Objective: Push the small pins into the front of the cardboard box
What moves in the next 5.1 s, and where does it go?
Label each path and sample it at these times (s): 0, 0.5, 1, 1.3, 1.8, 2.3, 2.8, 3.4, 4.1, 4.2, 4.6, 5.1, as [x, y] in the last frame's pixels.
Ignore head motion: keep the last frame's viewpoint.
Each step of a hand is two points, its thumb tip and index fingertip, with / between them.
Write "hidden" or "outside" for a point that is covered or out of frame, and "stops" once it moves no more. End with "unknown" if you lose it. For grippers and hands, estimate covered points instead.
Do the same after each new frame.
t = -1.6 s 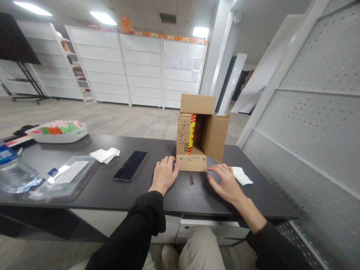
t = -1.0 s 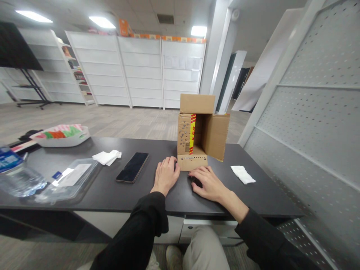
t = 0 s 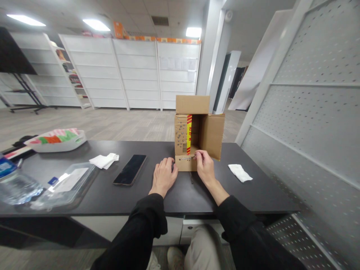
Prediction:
small dark pin: [191, 178] [191, 178] [191, 178] [191, 178] [191, 178] [191, 178] [191, 178] hidden hidden hidden [196, 156] [196, 156]
right hand: [198, 153]/[195, 154] [197, 153]/[193, 154] [196, 154]/[192, 155] [194, 155]/[191, 155] [194, 158]/[191, 154] [194, 159]/[191, 156] [197, 165]/[192, 163] [195, 184]/[188, 177] [191, 174]/[188, 176] [192, 171]/[188, 174] [200, 153]/[196, 154] [201, 154]/[198, 155]

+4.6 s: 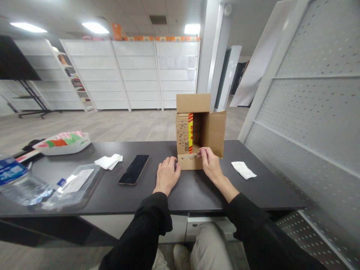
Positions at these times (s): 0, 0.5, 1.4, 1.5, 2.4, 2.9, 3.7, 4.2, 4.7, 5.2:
small dark pin: [196, 178] [196, 178] [196, 178] [196, 178] [196, 178] [196, 178] [196, 178] [197, 170] [198, 162] [199, 155]
right hand: [203, 151]/[198, 152] [204, 152]/[200, 153] [203, 153]/[199, 154] [202, 153]/[199, 154] [198, 155]/[196, 156] [198, 157]/[195, 157] [198, 162]/[194, 162] [202, 180]/[191, 181] [199, 181]/[195, 182] [200, 155]/[200, 155]

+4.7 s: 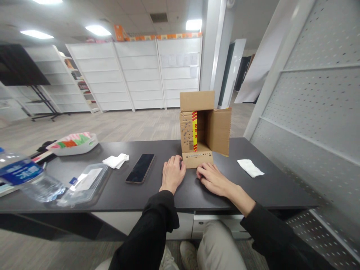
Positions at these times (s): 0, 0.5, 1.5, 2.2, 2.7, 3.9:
small dark pin: [203, 160] [204, 153] [202, 153] [202, 156] hidden hidden
right hand: [204, 179]/[200, 180] [205, 154]/[205, 153] [205, 154]/[202, 151] [205, 158]/[201, 154] [205, 159]/[200, 155] [201, 162]/[196, 158]

